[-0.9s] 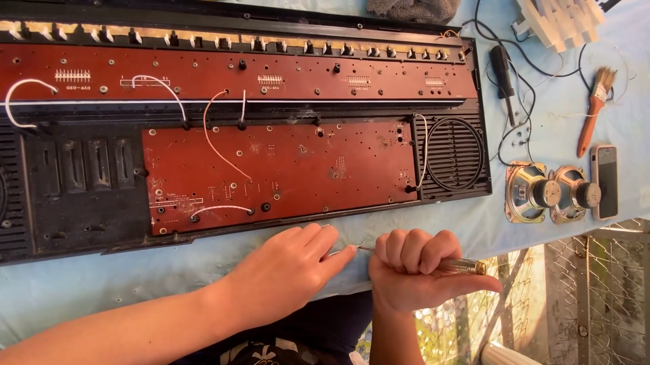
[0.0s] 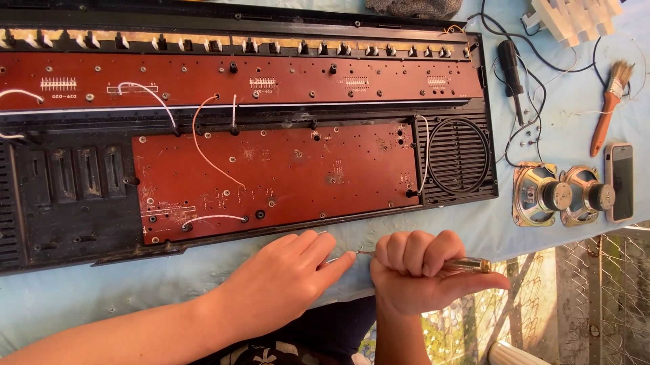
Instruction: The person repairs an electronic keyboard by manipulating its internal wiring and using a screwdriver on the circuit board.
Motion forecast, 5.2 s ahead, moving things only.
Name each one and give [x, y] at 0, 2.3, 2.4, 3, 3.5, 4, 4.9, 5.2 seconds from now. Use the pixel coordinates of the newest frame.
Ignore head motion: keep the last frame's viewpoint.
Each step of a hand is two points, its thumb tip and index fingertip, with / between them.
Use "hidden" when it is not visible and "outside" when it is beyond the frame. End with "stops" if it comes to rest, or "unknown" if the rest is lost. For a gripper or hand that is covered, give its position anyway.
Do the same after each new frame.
clear-handled screwdriver with brass cap: [443, 263] hidden [429, 315] [458, 302] [447, 293] [449, 294] [440, 291] [437, 289]

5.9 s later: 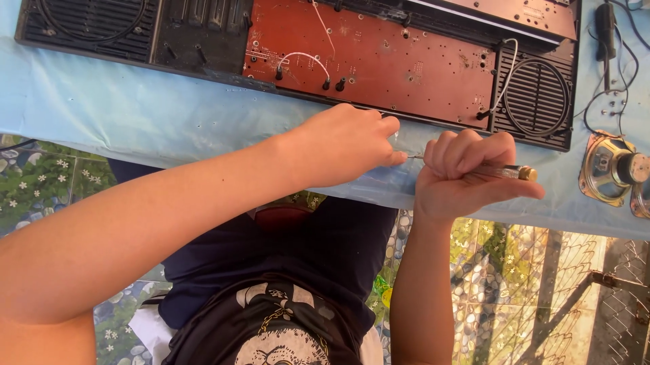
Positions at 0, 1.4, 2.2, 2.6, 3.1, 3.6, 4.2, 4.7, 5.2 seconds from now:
clear-handled screwdriver with brass cap: [481, 169] [470, 158] [462, 154] [480, 149] [496, 160] [493, 157] [472, 131] [473, 141] [473, 143]
left hand: [370, 157]/[394, 159] [368, 152]/[398, 148] [368, 151]/[394, 148] [371, 150]/[405, 139] [385, 141]/[405, 146] [384, 140]/[403, 143] [377, 152]/[390, 145] [376, 151]/[395, 147] [376, 146]/[395, 137]
right hand: [537, 201]/[472, 171] [519, 192]/[462, 160] [505, 189]/[457, 158] [537, 176]/[469, 154] [565, 185]/[491, 167] [560, 181]/[490, 164] [519, 151]/[472, 143] [523, 167]/[473, 150] [527, 165]/[470, 141]

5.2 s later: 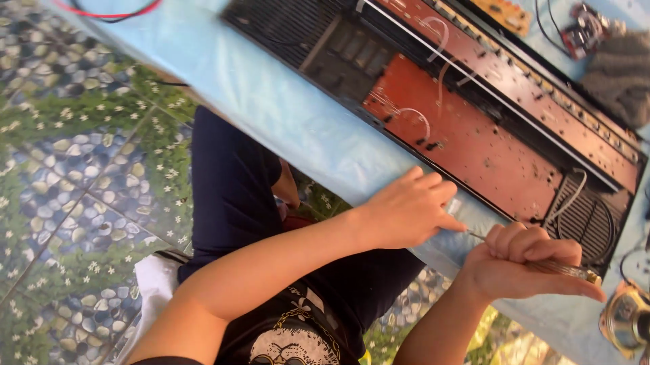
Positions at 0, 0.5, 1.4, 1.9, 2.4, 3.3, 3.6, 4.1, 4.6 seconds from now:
clear-handled screwdriver with brass cap: [538, 264] [537, 271] [522, 245] [521, 246] [520, 243] [530, 254] [530, 254] [536, 258] [540, 259]
left hand: [440, 224]/[460, 224] [444, 228]/[462, 229] [453, 215]/[468, 222] [455, 214]/[467, 223] [452, 214]/[466, 221] [454, 220]/[450, 215] [457, 219]/[442, 212] [455, 219]/[450, 214] [454, 219]/[455, 216]
right hand: [588, 304]/[533, 260] [583, 322]/[537, 268] [579, 254]/[546, 247] [580, 263]/[546, 247] [579, 257]/[547, 245] [569, 299]/[535, 255] [570, 292]/[536, 252] [579, 295]/[540, 257] [580, 300]/[542, 256]

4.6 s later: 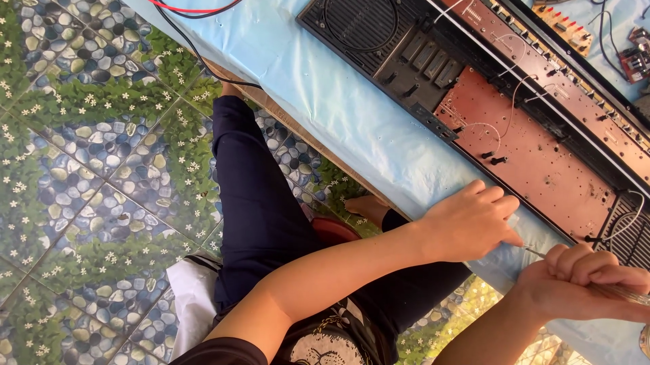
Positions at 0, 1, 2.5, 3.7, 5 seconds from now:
clear-handled screwdriver with brass cap: [599, 287] [607, 305] [603, 278] [607, 274] [598, 299]
left hand: [506, 238]/[505, 235] [497, 246]/[511, 254] [516, 222]/[521, 243] [503, 246]/[489, 244] [503, 242]/[525, 254]
right hand: [646, 332]/[598, 284] outside/[604, 303] outside/[587, 282] outside/[594, 279] outside/[579, 299]

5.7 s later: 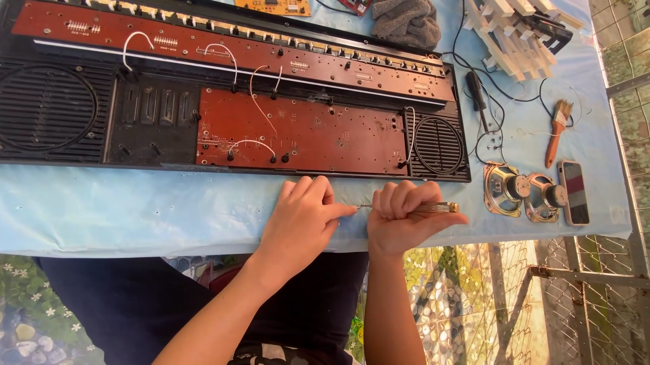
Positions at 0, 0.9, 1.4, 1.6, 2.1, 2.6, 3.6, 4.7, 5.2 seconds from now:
clear-handled screwdriver with brass cap: [416, 208] [396, 180] [367, 185] [373, 184] [384, 160] [363, 174] [376, 207] [395, 352] outside
short white wire: hidden hidden hidden hidden hidden hidden [340, 203] [350, 340] outside
left hand: [336, 212]/[349, 216] [336, 205]/[351, 208] [338, 201]/[343, 208] [336, 199]/[342, 207] [339, 197]/[346, 203] [337, 195]/[340, 204] [335, 208]/[350, 215] [346, 347]/[351, 334] outside
right hand: [466, 223]/[413, 213] [439, 185]/[390, 192] [398, 179]/[368, 204] [413, 171]/[377, 201] [407, 145]/[375, 161] [390, 157]/[367, 193] [373, 206]/[367, 200] [351, 342]/[359, 332] outside

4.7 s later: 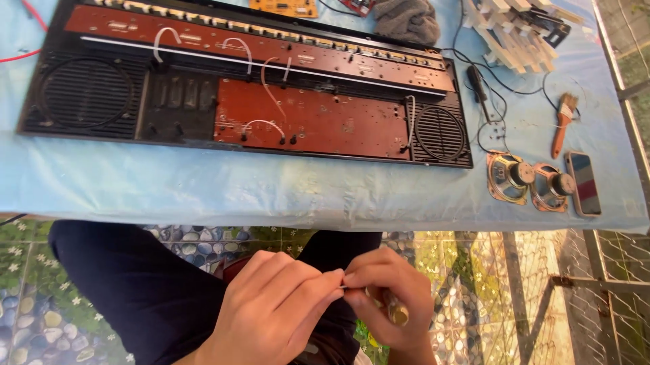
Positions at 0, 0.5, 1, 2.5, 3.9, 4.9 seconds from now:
clear-handled screwdriver with brass cap: [386, 302] outside outside [404, 193] [400, 184] [389, 198]
short white wire: [341, 287] [297, 340] outside [335, 199] [341, 201] [343, 199]
left hand: [336, 290]/[340, 274] outside outside [329, 209]/[334, 203] [337, 208]/[343, 194] [341, 204]/[343, 195]
right hand: [344, 296]/[350, 283] [341, 364]/[350, 361] outside [387, 194]/[384, 192] [430, 171]/[397, 201] [417, 191]/[387, 213]

